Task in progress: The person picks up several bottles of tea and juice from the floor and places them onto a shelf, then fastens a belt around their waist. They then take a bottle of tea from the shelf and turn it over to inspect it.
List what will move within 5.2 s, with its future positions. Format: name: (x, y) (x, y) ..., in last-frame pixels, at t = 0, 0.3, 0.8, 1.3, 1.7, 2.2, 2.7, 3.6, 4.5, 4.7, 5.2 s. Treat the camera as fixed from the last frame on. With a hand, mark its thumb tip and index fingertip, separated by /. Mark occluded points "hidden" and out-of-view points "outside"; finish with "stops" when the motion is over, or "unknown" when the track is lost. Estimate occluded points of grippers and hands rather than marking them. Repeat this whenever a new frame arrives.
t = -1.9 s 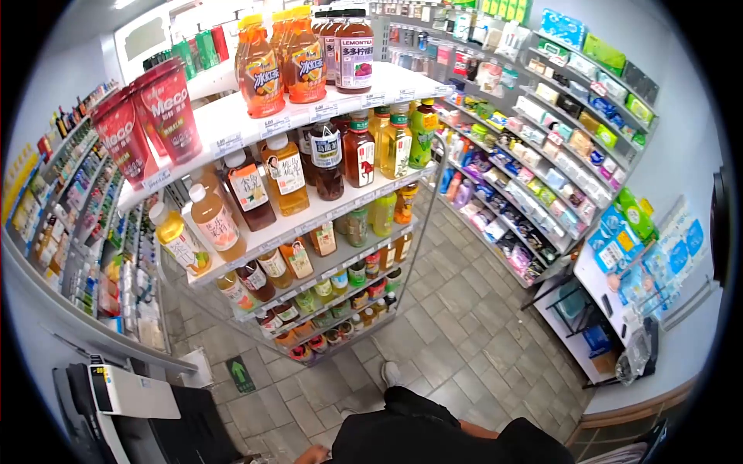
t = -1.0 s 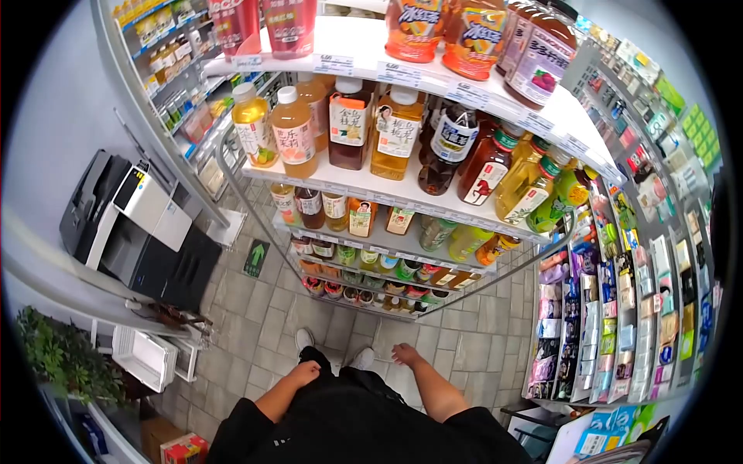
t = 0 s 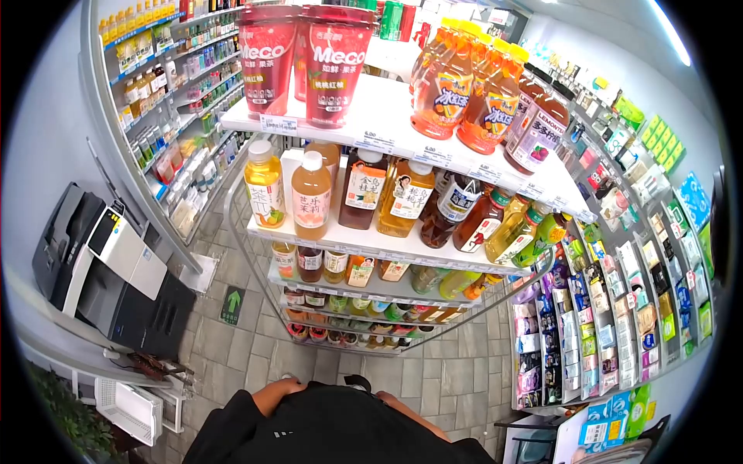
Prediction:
yellow Cha Pi tea bottle with white cap: (266, 187) (266, 187) (266, 187) (266, 187) (266, 187) (266, 187) (269, 189) (225, 194) (235, 362) (237, 360) (251, 359)
right hand: (372, 396)/(374, 397) (372, 400)/(377, 402) (374, 401)/(380, 405) (371, 399)/(375, 401) (373, 406)/(375, 407) (374, 404)/(377, 407) (377, 411)/(380, 415) (381, 409)/(381, 413) (249, 324)/(237, 346) (240, 323)/(224, 337) (251, 323)/(228, 333)

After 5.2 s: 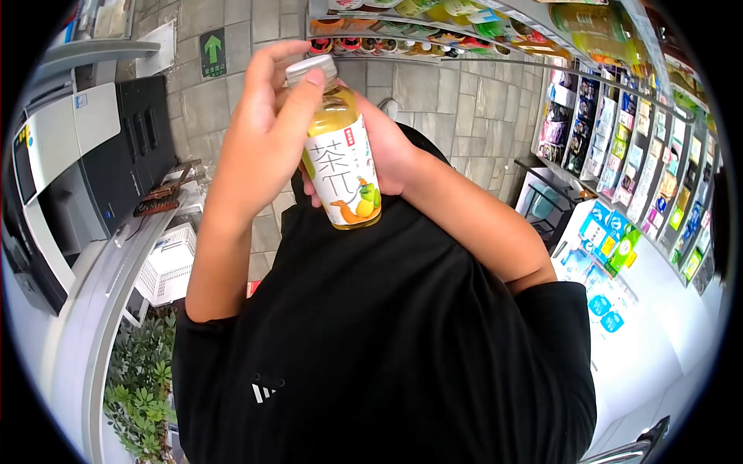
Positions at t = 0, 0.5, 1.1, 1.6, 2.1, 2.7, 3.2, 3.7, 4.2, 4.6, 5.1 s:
yellow Cha Pi tea bottle with white cap: (338, 148) (430, 169) (494, 253) (488, 275) (492, 280) (514, 291) (502, 292) (491, 302) (486, 299) stops
left hand: (318, 74)/(310, 51) (158, 181)/(199, 120) (439, 317)/(436, 322) (520, 338)/(516, 342) (512, 335)/(507, 339) (550, 300)/(548, 304) (560, 279)/(552, 263) (541, 280)/(537, 274) (534, 279)/(536, 272) (532, 277)/(538, 269) (534, 275)/(538, 267)
right hand: (342, 83)/(292, 132) (453, 133)/(414, 208) (527, 250)/(516, 290) (517, 268)/(513, 297) (519, 273)/(515, 301) (538, 285)/(536, 310) (527, 279)/(528, 309) (515, 283)/(510, 313) (509, 279)/(503, 308) (508, 276)/(502, 305) (508, 276)/(502, 302)

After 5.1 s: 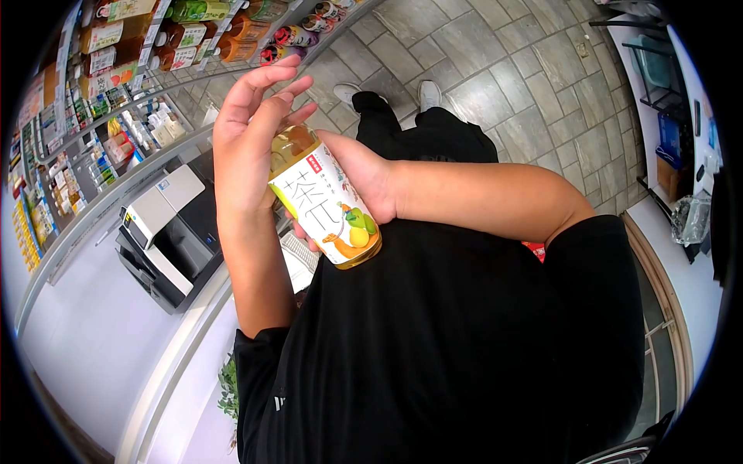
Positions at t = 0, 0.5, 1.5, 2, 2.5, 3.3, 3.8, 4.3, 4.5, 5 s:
yellow Cha Pi tea bottle with white cap: (322, 191) (332, 185) (326, 131) (298, 85) (258, 66) (213, 92) (219, 121) (249, 121) (246, 115) (265, 87)
left hand: (284, 94)/(292, 69) (297, 84)/(304, 57) (260, 101)/(269, 76) (243, 67)/(265, 50) (235, 6)/(271, 6) (184, 37)/(218, 33) (182, 93)/(207, 81) (199, 99)/(222, 85) (190, 89)/(228, 75) (187, 54)/(232, 44)
right hand: (301, 132)/(277, 190) (311, 122)/(284, 184) (313, 91)/(286, 140) (295, 53)/(283, 107) (284, 22)/(240, 41) (199, 54)/(193, 79) (196, 89)/(208, 111) (234, 75)/(220, 109) (236, 60)/(216, 108) (251, 55)/(208, 104)

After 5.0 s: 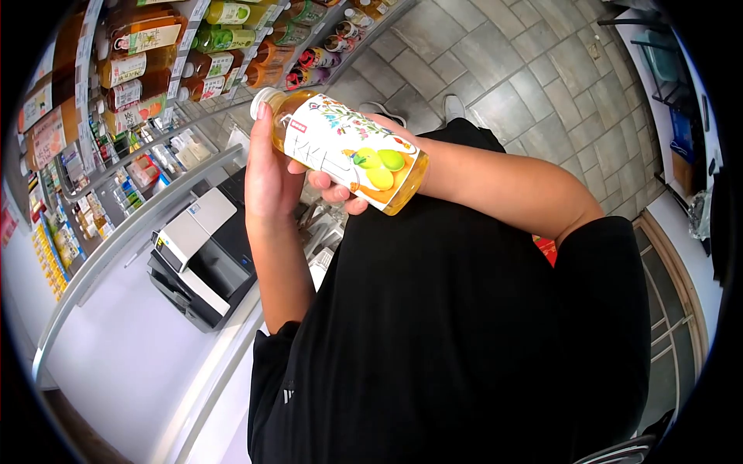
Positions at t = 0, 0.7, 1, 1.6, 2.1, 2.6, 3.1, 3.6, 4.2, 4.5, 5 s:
yellow Cha Pi tea bottle with white cap: (345, 150) (334, 131) (327, 121) (320, 99) (309, 76) (292, 92) (305, 103) (461, 129) (499, 169) (467, 190) (389, 210)
left hand: (253, 109)/(300, 98) (250, 95)/(292, 88) (243, 88)/(286, 81) (239, 67)/(281, 58) (247, 30)/(290, 33) (230, 53)/(288, 37) (240, 65)/(265, 51) (456, 57)/(460, 46) (511, 99)/(511, 92) (451, 132)/(464, 114) (326, 174)/(350, 149)
right hand: (325, 114)/(293, 170) (317, 97)/(292, 159) (310, 90)/(284, 149) (305, 58)/(279, 108) (305, 33)/(266, 80) (290, 45)/(262, 66) (321, 70)/(292, 114) (462, 78)/(424, 113) (505, 107)/(474, 140) (469, 128)/(436, 185) (388, 163)/(359, 215)

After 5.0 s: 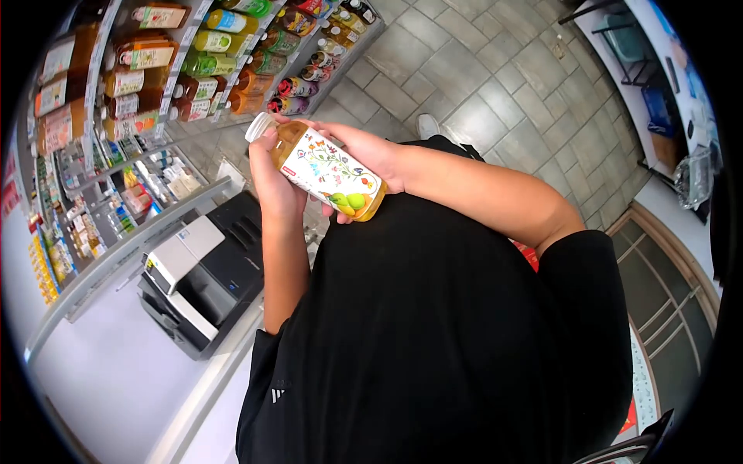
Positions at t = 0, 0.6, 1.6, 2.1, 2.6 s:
yellow Cha Pi tea bottle with white cap: (320, 168) (251, 228) (253, 254) (245, 265) (241, 270)
left hand: (264, 135)/(286, 119) (212, 215)/(227, 200) (224, 246)/(233, 225) (227, 258)/(235, 244) (237, 256)/(245, 252)
right hand: (316, 127)/(295, 174) (238, 210)/(251, 232) (246, 228)/(251, 255) (242, 245)/(245, 283) (237, 254)/(245, 286)

